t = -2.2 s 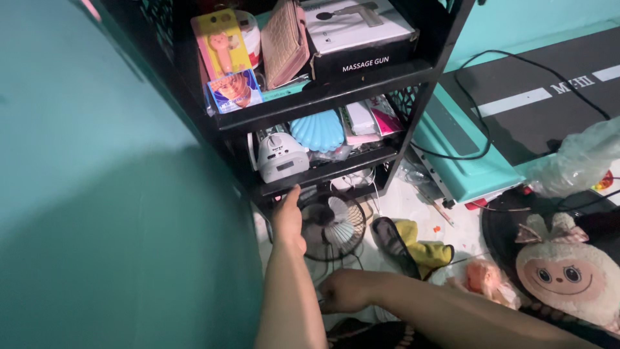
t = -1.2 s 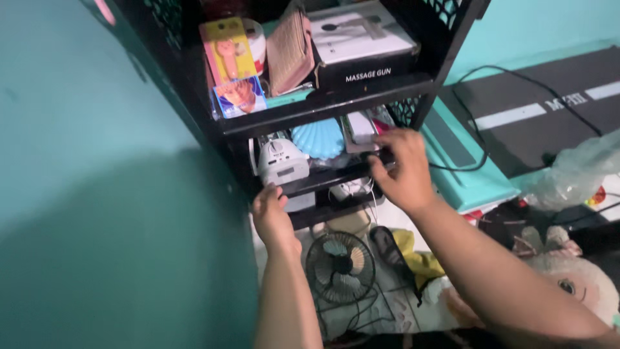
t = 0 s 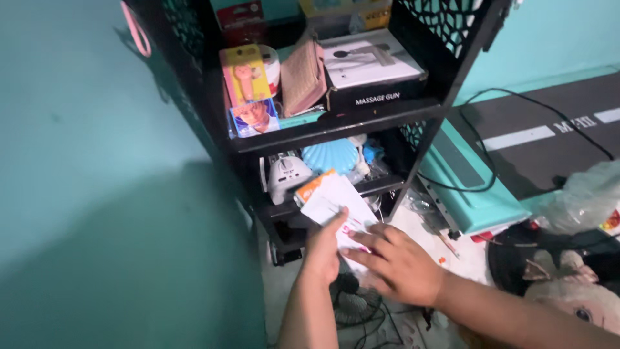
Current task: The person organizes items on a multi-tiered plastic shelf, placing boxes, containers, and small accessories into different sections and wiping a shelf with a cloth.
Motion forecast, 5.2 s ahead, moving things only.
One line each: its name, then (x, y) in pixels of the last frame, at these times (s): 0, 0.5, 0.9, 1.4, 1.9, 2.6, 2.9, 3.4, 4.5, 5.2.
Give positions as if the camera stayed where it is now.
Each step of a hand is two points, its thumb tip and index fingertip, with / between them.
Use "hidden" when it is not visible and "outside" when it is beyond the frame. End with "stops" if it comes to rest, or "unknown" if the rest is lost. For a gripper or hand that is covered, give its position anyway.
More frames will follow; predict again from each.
stack of white, pink and orange packets: (339, 213) (390, 251) (393, 288) (402, 288) stops
blue shell-shaped case: (330, 156) (330, 156) (330, 156) (327, 169) (333, 171) (353, 219) (369, 236) (430, 317) stops
white rechargeable lantern: (288, 176) (288, 176) (288, 176) (288, 176) (288, 176) (288, 176) (288, 176) (288, 176) (316, 173) (361, 260)
left hand: (343, 209)/(345, 202) (364, 225)/(335, 222) (308, 211)/(290, 211) (319, 213)/(283, 197) (312, 210)/(295, 204) (344, 219)/(332, 199) (323, 212)/(319, 211) (305, 207)/(291, 200) (291, 203)/(283, 194) (378, 260)/(348, 235)
right hand: (368, 275)/(350, 239) (391, 248)/(391, 224) (392, 272)/(401, 252) (337, 203)/(343, 162) (336, 186)/(339, 159) (372, 214)/(369, 179) (379, 235)/(375, 212) (394, 271)/(384, 261) (331, 164)/(328, 153) (423, 277)/(411, 253)

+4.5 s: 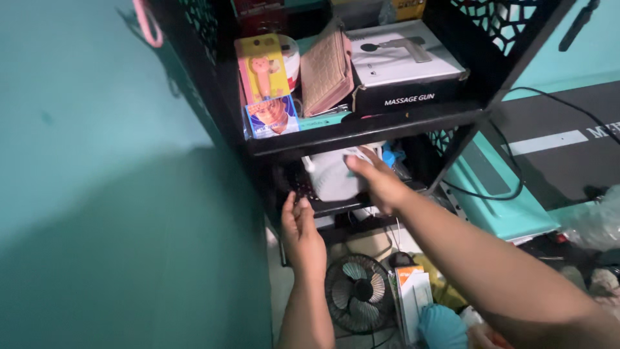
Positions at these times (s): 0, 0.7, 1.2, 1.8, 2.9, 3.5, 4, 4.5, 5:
white rechargeable lantern: (337, 174) (392, 275) (393, 315) (401, 330) stops
yellow and gray cloth: (441, 281) (441, 281) (442, 273) (443, 256) hidden hidden (295, 180) (338, 237) (314, 221)
left hand: (306, 204)/(297, 193) (398, 270)/(366, 240) (396, 297)/(382, 273) (397, 258)/(375, 243) (275, 206)/(258, 193) (270, 202)/(256, 189) (270, 202)/(257, 188) (293, 214)/(266, 209) (286, 224)/(280, 213)
right hand: (352, 163)/(346, 150) (443, 286)/(430, 258) (465, 312)/(460, 291) (466, 240)/(461, 238) (273, 158)/(269, 154) (336, 141)/(334, 140) (322, 184)/(313, 179) (369, 214)/(348, 213) (337, 155)/(339, 142)

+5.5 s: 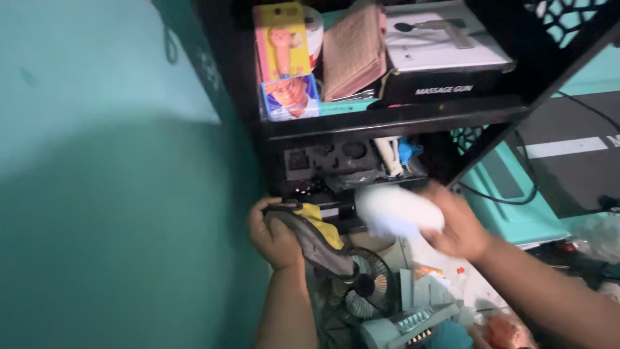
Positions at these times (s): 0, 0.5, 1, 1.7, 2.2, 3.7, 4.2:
yellow and gray cloth: (312, 236) (339, 245) (336, 221) (345, 243) (343, 246) (362, 236) (379, 232)
white oval device with blue pad: (398, 211) (423, 287) (433, 280) stops
white cylindrical roll: hidden hidden hidden (397, 271) (414, 295) stops
small clear plastic bag: (353, 180) (353, 180) (353, 180) (353, 180) (347, 178) (477, 312) (477, 312)
black foam insert with cutouts: (327, 158) (327, 158) (327, 158) (327, 158) (327, 158) (447, 263) hidden
left hand: (275, 221)/(278, 203) (307, 213)/(304, 191) (334, 224)/(305, 185) (341, 216)/(308, 185) (334, 215)/(307, 184) (348, 208)/(337, 187) (357, 208)/(348, 193)
right hand: (414, 230)/(409, 197) (433, 297)/(420, 270) (372, 139)/(386, 117) (418, 265)/(413, 256) (343, 180)/(340, 158) (448, 273)/(450, 253) (385, 224)/(385, 196)

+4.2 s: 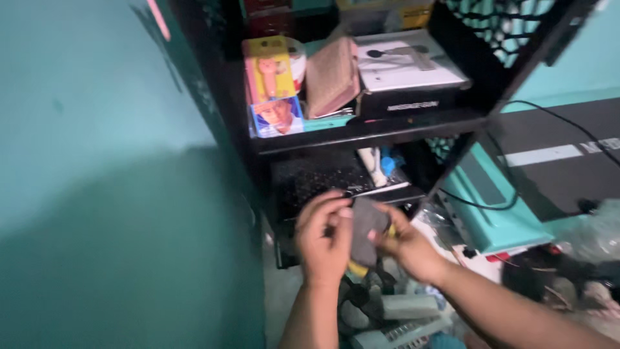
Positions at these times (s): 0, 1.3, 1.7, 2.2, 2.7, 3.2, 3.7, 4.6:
yellow and gray cloth: (366, 236) (283, 185) (352, 195) (311, 201) (304, 190) (307, 201) (335, 196) (357, 199)
white electric toothbrush bunched with blue accessory: (376, 166) (376, 166) (376, 166) (373, 163) (369, 161) (366, 158) (480, 205) (453, 308)
left hand: (343, 213)/(334, 200) (274, 196)/(258, 187) (293, 203)/(257, 198) (314, 210)/(291, 199) (310, 202)/(284, 192) (313, 205)/(286, 196) (338, 203)/(310, 191) (360, 206)/(326, 192)
right hand: (372, 229)/(372, 202) (284, 193)/(282, 191) (364, 211)/(351, 187) (368, 155)/(378, 144) (368, 158)/(372, 149) (386, 183)/(369, 147) (496, 241)/(475, 197) (488, 318)/(461, 301)

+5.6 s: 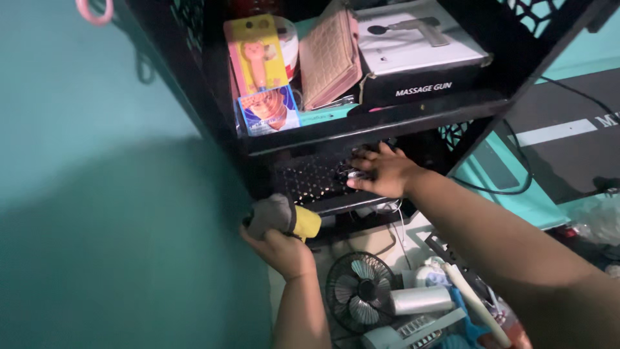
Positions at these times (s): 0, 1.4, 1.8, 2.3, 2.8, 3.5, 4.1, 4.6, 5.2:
yellow and gray cloth: (283, 218) (282, 214) (281, 198) (348, 193) (323, 194) (291, 209) (297, 205) stops
bunch of thin metal tools: (356, 175) (377, 150) (504, 229) (495, 312) hidden hidden hidden hidden hidden
left hand: (271, 231)/(245, 219) (274, 221)/(244, 211) (286, 215)/(252, 202) (340, 206)/(313, 184) (313, 208)/(286, 189) (287, 195)/(244, 208) (290, 197)/(254, 204) stops
right hand: (354, 184)/(349, 161) (358, 156)/(371, 150) (493, 200)/(516, 233) (474, 286)/(475, 301) (484, 277)/(474, 274) (360, 139)/(357, 125) (368, 175)/(374, 160) (320, 190)/(332, 179) (313, 194)/(320, 194)

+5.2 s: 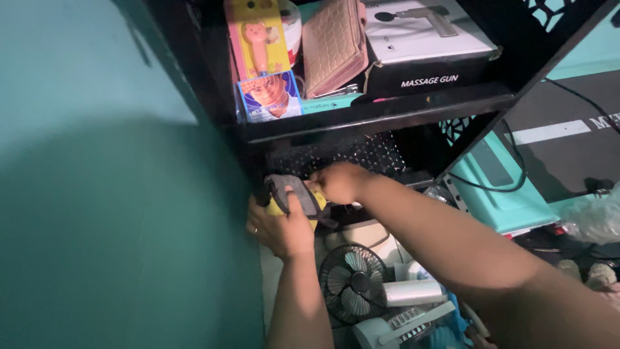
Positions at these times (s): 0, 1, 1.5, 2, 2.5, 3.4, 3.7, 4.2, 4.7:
yellow and gray cloth: (295, 198) (288, 197) (291, 208) (294, 212) (291, 214) (297, 215) stops
left hand: (290, 189)/(251, 195) (280, 194)/(240, 196) (278, 201)/(247, 187) (281, 192)/(241, 183) (277, 197)/(244, 187) stops
right hand: (309, 187)/(315, 187) (466, 275)/(456, 280) (443, 248)/(432, 243) (366, 145)/(365, 137) (350, 145)/(347, 137) (367, 187)/(387, 189) (372, 172)/(384, 161) (375, 174)/(380, 172) (362, 161)/(375, 163)

